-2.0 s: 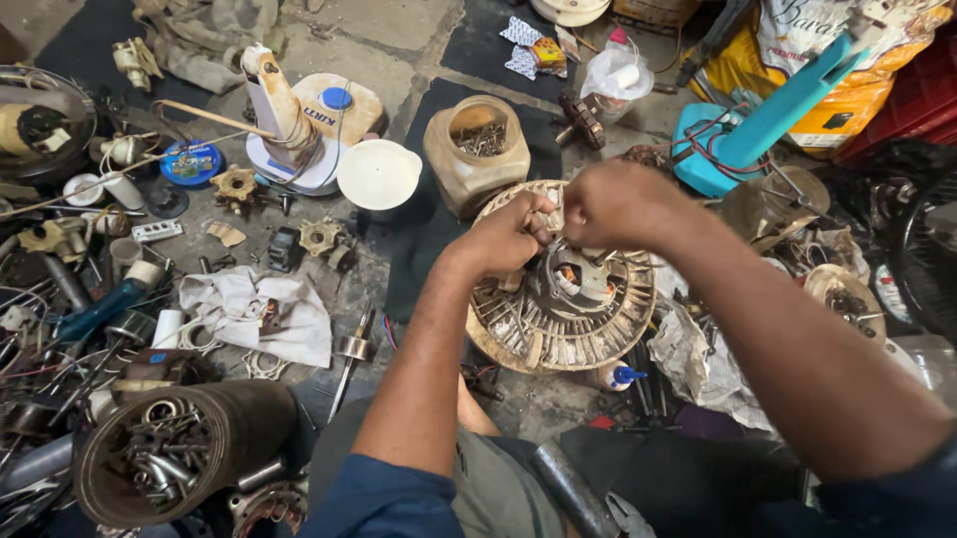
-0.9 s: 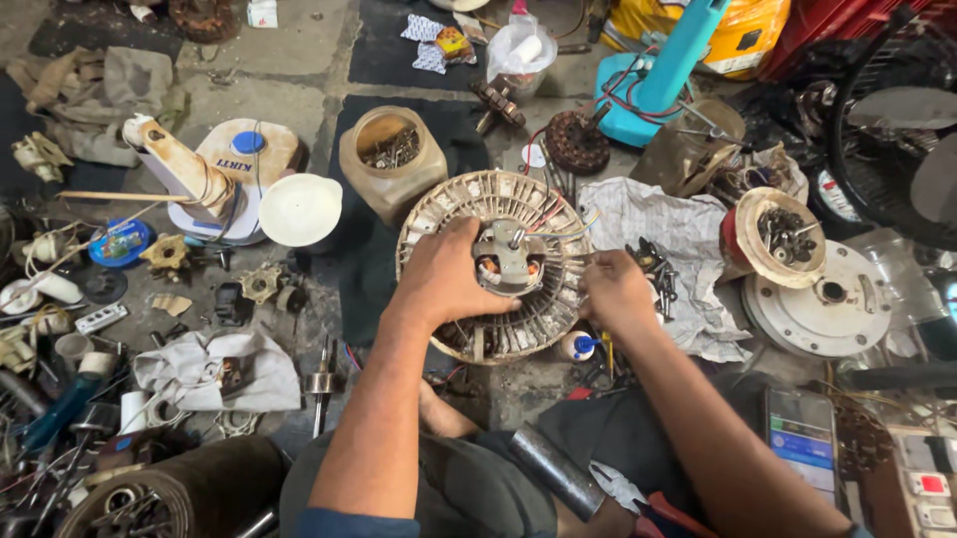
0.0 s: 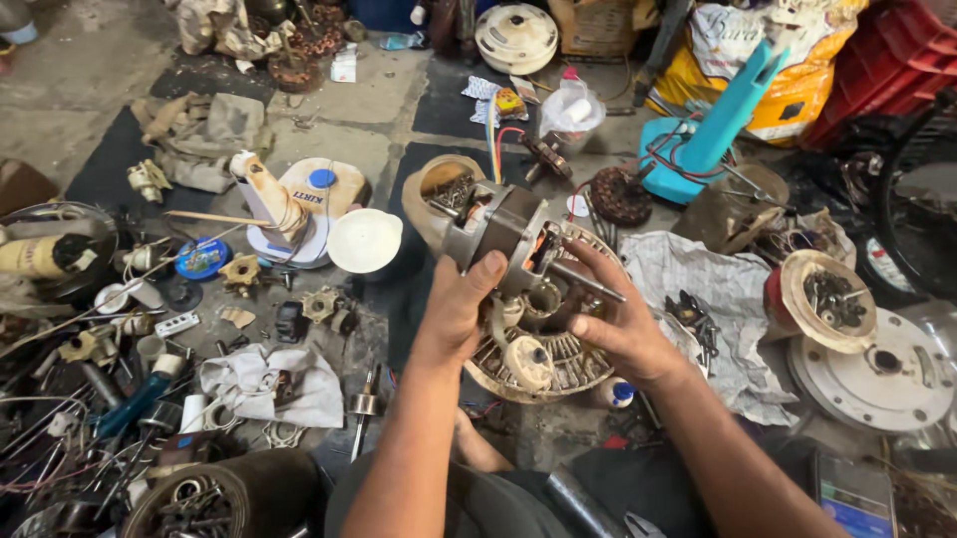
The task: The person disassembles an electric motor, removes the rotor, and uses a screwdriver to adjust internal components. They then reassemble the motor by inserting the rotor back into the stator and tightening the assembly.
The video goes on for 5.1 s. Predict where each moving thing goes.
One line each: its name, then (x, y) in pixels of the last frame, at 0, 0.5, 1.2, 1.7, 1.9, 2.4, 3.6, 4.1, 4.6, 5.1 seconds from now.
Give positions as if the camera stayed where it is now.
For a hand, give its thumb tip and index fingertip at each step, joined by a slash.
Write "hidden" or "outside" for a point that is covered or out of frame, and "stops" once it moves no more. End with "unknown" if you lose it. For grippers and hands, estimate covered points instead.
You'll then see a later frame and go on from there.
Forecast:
motor stator with copper windings: (498, 233) (501, 239) (504, 255) (482, 259) (473, 262) (476, 264) (494, 274) (507, 271) (499, 278) (497, 276)
metal motor end cover with linkage arm: (540, 254) (544, 259) (550, 260) (545, 273) (556, 280) (558, 291) (580, 304) (592, 298) (575, 309) (580, 313)
rotor with steel shaft: (535, 257) (532, 256) (541, 265) (517, 270) (514, 269) (515, 274) (538, 293) (554, 290) (538, 294) (544, 299)
left hand: (500, 261)/(508, 214) (502, 256)/(505, 226) (449, 240)/(485, 220) (432, 244)/(457, 231) (423, 243)/(446, 233) (423, 242)/(445, 236) (441, 241)/(463, 234) (453, 240)/(486, 227) (451, 244)/(476, 235) (444, 242)/(464, 237)
right hand: (574, 325)/(571, 245) (526, 279)/(547, 229) (530, 290)/(559, 236) (524, 308)/(563, 246) (535, 309)/(562, 264) (534, 324)/(580, 260) (552, 321)/(563, 272) (565, 324)/(573, 271) (543, 352)/(592, 260) (554, 355)/(596, 260)

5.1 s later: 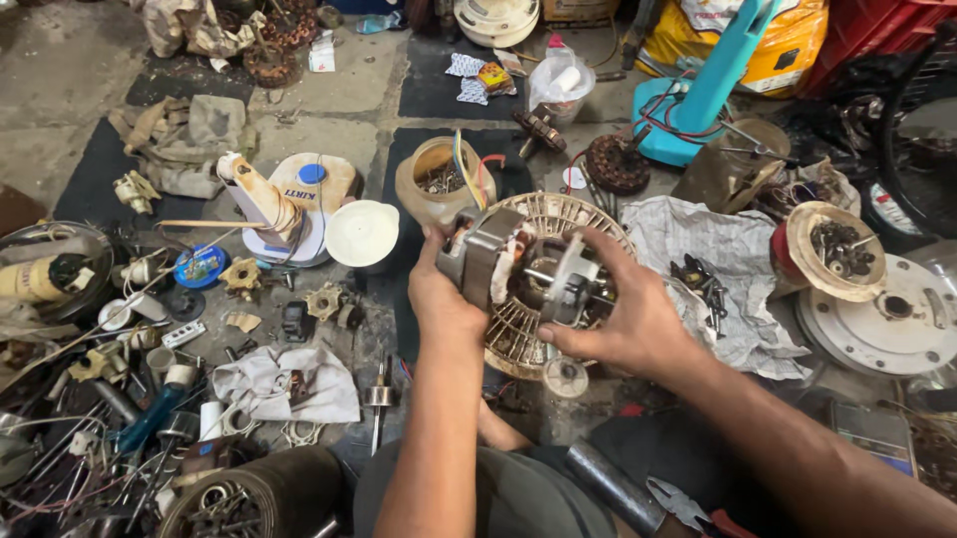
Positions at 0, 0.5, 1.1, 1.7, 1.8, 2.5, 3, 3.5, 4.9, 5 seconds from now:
motor stator with copper windings: (486, 256) (486, 257) (503, 265) (514, 271) stops
metal motor end cover with linkage arm: (573, 284) (586, 286) (596, 285) (615, 283) (616, 284) (624, 291) (626, 282) (614, 281) (598, 258) (614, 261)
rotor with steel shaft: (535, 273) (541, 277) (550, 277) (564, 279) (565, 281) (570, 285) (578, 282) (563, 276) (557, 265) (557, 266)
left hand: (428, 226)/(448, 219) (414, 223)/(445, 208) (458, 223)/(489, 209) (477, 236)/(504, 226) (478, 236)/(503, 227) (480, 236)/(504, 225) (480, 235)/(512, 226) (472, 241)/(500, 230) (473, 245)/(522, 237) (474, 247)/(513, 234)
right hand: (551, 329)/(584, 228) (562, 338)/(574, 240) (572, 343)/(599, 224) (594, 340)/(614, 229) (595, 342)/(616, 229) (603, 346)/(629, 238) (608, 334)/(614, 242) (610, 339)/(618, 227) (586, 278)/(597, 233) (595, 269)/(603, 227)

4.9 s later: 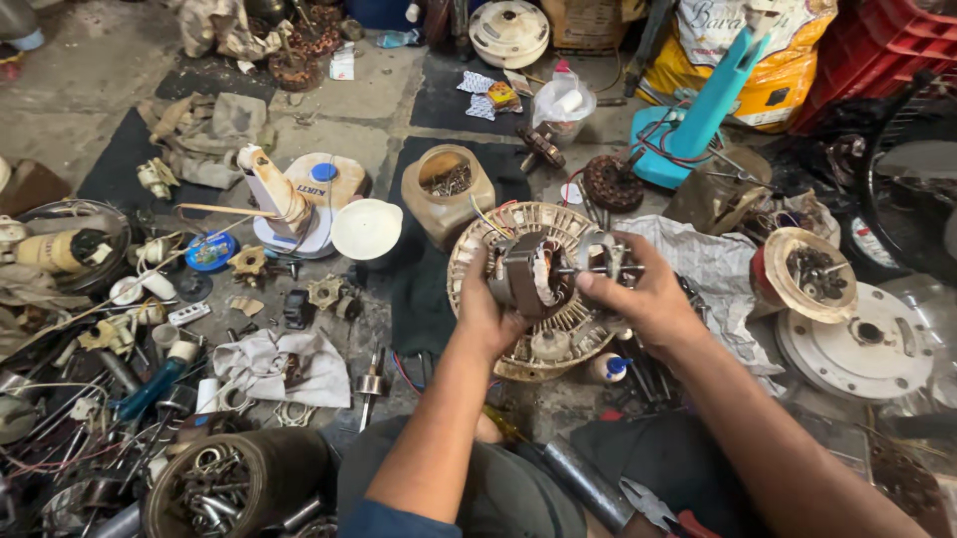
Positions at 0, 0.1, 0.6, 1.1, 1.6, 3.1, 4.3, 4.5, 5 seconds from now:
motor stator with copper windings: (525, 273) (524, 275) (485, 253) (492, 258) (521, 268) (572, 261) (556, 269) stops
metal motor end cover with linkage arm: (600, 266) (614, 270) (676, 279) (786, 306) (788, 323) (750, 329) (665, 408) (665, 407) (666, 430)
rotor with steel shaft: (561, 271) (561, 272) (588, 268) (699, 271) (704, 287) (658, 298) (596, 399) (599, 396) (589, 411)
left hand: (483, 246)/(530, 242) (483, 249)/(522, 240) (450, 239)/(493, 224) (439, 228)/(492, 222) (483, 241)/(511, 239) (569, 226)/(535, 202) (604, 437)/(627, 388) (605, 420)/(624, 366) (598, 442)/(620, 390)
right hand: (587, 283)/(601, 244) (596, 274)/(607, 238) (695, 275)/(677, 238) (819, 301)/(791, 290) (817, 318)/(797, 291) (776, 317)/(743, 302) (671, 439)/(665, 354) (677, 432)/(674, 349) (674, 470)/(663, 372)

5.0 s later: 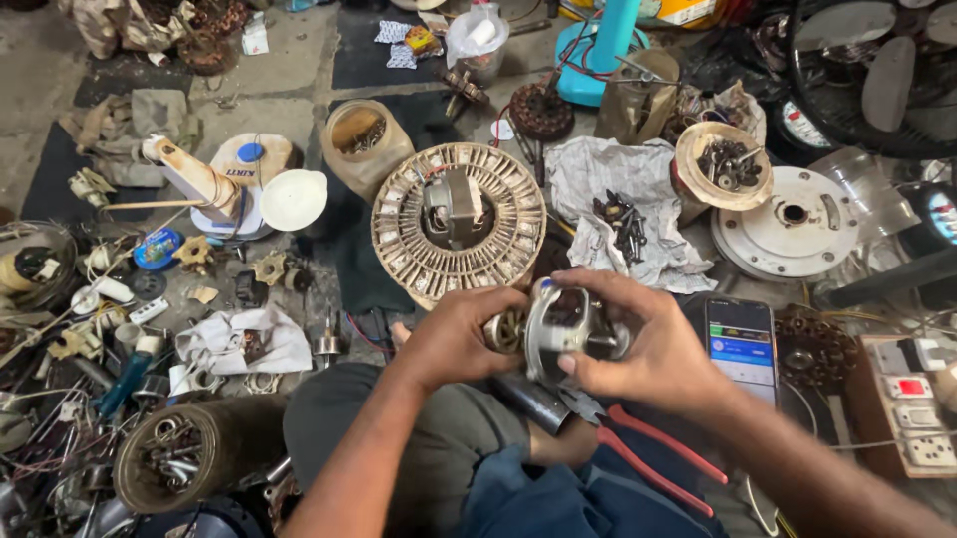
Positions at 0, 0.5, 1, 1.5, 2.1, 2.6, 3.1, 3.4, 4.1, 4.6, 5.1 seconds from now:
metal motor end cover with linkage arm: (562, 332) (556, 333) (577, 331) (570, 346) (556, 359) (554, 360) (586, 338) (588, 293) (543, 299) (556, 323) (557, 344)
rotor with steel shaft: (502, 330) (493, 325) (502, 330) (494, 333) (488, 337) (488, 337) (500, 330) (500, 312) (466, 319) (491, 346) (500, 360)
left hand: (516, 357)/(526, 305) (510, 349)/(519, 303) (515, 352)/(513, 301) (501, 353)/(510, 306) (496, 359)/(509, 314) (501, 361)/(507, 314) (511, 348)/(518, 300) (499, 326)/(491, 288) (492, 333)/(469, 290) (520, 354)/(493, 312) (522, 388)/(512, 342)
right hand: (569, 365)/(557, 280) (568, 374)/(552, 287) (562, 397)/(556, 254) (545, 404)/(558, 283) (552, 411)/(543, 302) (545, 410)/(541, 302) (568, 401)/(565, 284) (589, 375)/(604, 255) (616, 346)/(632, 241) (546, 371)/(528, 272) (546, 399)/(524, 294)

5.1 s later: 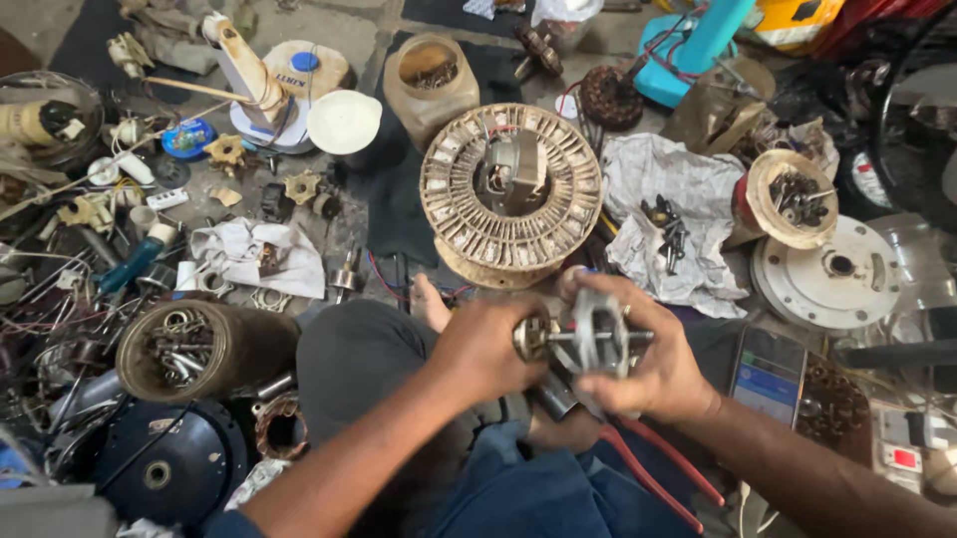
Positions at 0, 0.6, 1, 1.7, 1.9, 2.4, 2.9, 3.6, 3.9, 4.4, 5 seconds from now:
metal motor end cover with linkage arm: (600, 335) (589, 354) (566, 344) (535, 352) (529, 358) (448, 297) (461, 302) (487, 313) (474, 311) (477, 316) (475, 351)
rotor with steel shaft: (528, 336) (523, 352) (530, 344) (505, 354) (502, 363) (424, 305) (437, 310) (462, 314) (451, 317) (454, 328) (450, 364)
red-handled pliers: (625, 439) (625, 439) (625, 439) (625, 439) (625, 439) (610, 427) (595, 333) (594, 336) (581, 337) (586, 333) (590, 338)
left hand: (544, 369)/(545, 321) (537, 372)/(547, 321) (549, 367)/(543, 314) (514, 356)/(504, 321) (508, 373)/(497, 332) (473, 306)/(449, 279) (483, 314)/(453, 287) (489, 337)/(477, 296) (468, 340)/(469, 306) (460, 348)/(451, 322) (471, 406)/(472, 363)
right hand: (576, 387)/(575, 276) (564, 409)/(561, 291) (583, 409)/(586, 273) (618, 357)/(614, 332) (624, 364)/(619, 343) (613, 436)/(618, 414) (597, 403)/(569, 349) (593, 378)/(583, 358) (583, 378)/(573, 354) (584, 375)/(578, 347) (580, 362)/(578, 330)

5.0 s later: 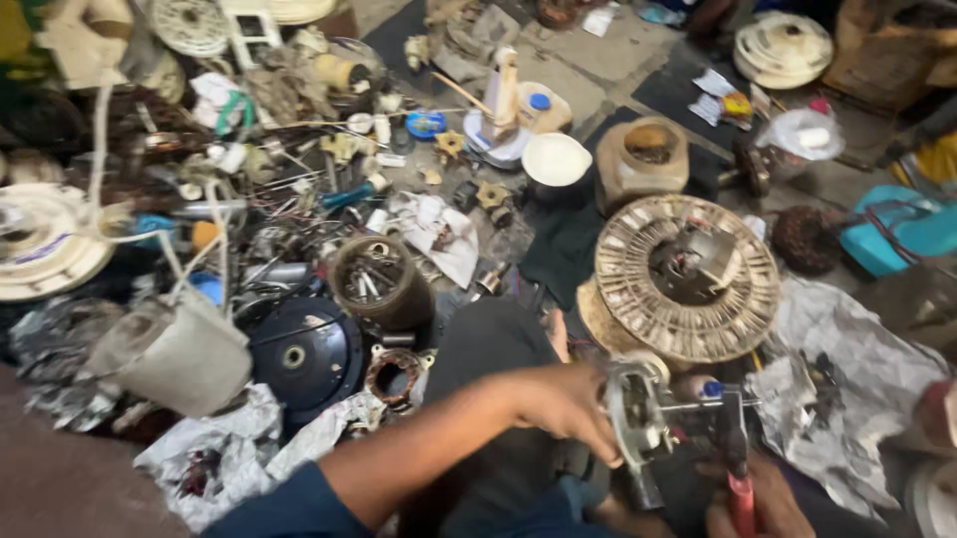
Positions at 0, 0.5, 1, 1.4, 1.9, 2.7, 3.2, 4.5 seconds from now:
metal motor end cover with linkage arm: (639, 411) (630, 404) (621, 382) hidden hidden (686, 344) (712, 371) (698, 389)
rotor with steel shaft: (609, 409) (605, 396) hidden hidden hidden (659, 331) (682, 357) (672, 376)
red-handled pliers: (737, 468) outside hidden hidden hidden outside stops
small tan sandpaper piece: (431, 175) (431, 175) (431, 175) (431, 175) (431, 175) (828, 355) (798, 405) (761, 438)
left hand: (615, 457)/(627, 420) (602, 430)/(605, 388) (596, 421)/(614, 372) (586, 387)/(599, 343) (568, 341)/(579, 305) (663, 342)/(684, 307) (665, 375)/(701, 335) (659, 359)/(685, 338)
right hand: (708, 486)/(721, 453) outside outside (510, 200)/(477, 170) (438, 195)/(421, 167) (835, 368)/(827, 352) (801, 423)/(823, 424) (780, 415)/(758, 456)

